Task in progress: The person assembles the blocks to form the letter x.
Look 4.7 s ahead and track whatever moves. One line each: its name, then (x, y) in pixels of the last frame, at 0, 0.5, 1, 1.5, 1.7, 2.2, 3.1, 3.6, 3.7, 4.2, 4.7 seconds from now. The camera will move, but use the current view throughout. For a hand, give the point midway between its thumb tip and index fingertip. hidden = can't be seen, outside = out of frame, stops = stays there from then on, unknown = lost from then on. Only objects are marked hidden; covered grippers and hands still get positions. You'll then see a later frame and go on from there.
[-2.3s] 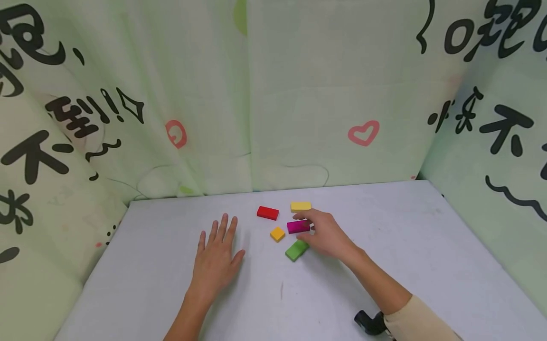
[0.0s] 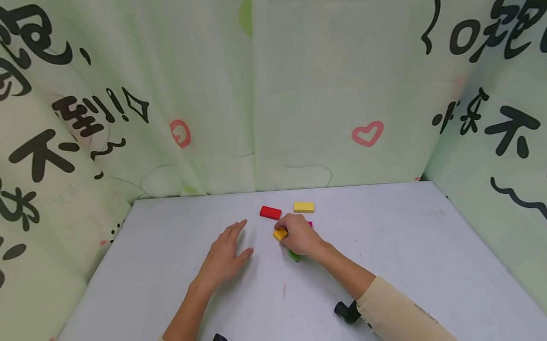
small orange-yellow square block: (280, 234) (280, 234) (280, 235) (282, 244) (284, 248) (290, 259) (297, 274) (299, 280) stops
right hand: (284, 235) (283, 235) (284, 236) (287, 243) (289, 248) (294, 258) (300, 276) (303, 280) stops

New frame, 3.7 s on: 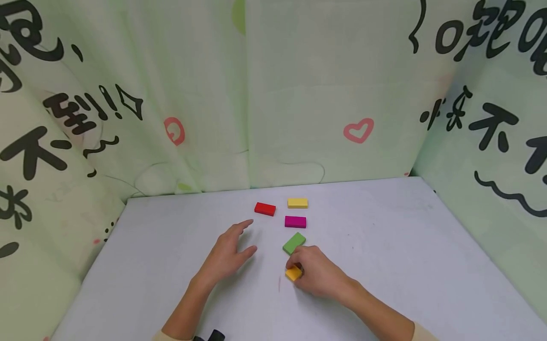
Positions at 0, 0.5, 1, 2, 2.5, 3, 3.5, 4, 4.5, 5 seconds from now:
right hand: (298, 274) (298, 274) (297, 273) (306, 282) (308, 286) (310, 288) stops

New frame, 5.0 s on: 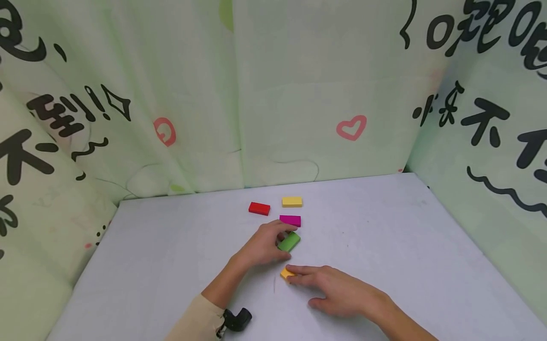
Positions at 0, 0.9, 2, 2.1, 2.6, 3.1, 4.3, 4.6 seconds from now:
green rectangular block: (289, 242) (289, 242) (286, 242) (286, 241) (280, 242) (276, 242) (268, 248) (267, 251)
left hand: (301, 241) (301, 243) (297, 244) (296, 243) (291, 244) (286, 244) (280, 247) (278, 250)

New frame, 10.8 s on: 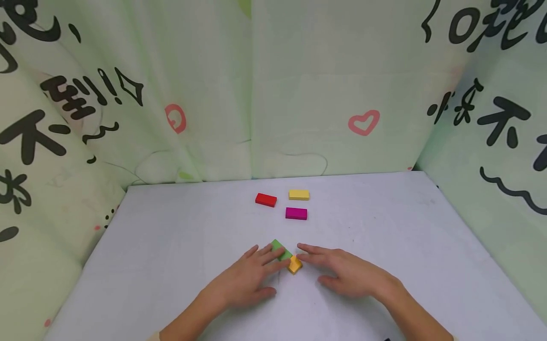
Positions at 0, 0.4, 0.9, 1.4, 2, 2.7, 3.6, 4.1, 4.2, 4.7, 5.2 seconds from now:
right hand: (316, 265) (316, 259) (317, 256) (317, 250) (317, 235) (315, 219) (310, 212) (310, 211) (309, 211) (304, 211) (300, 212)

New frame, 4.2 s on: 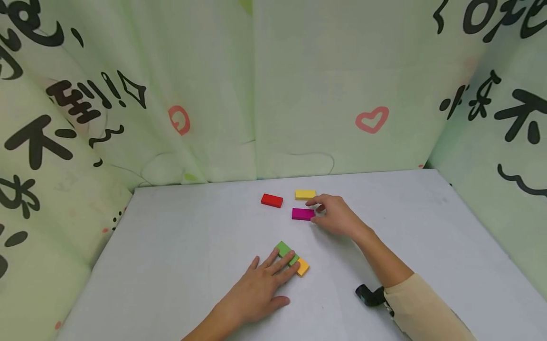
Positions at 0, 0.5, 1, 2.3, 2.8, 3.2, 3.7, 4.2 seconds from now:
magenta rectangular block: (303, 214) (303, 214) (303, 214) (304, 215) (306, 216) (308, 218) (309, 222) (312, 226)
right hand: (316, 212) (310, 212) (306, 213) (307, 213) (311, 215) (312, 217) (314, 221) (316, 224)

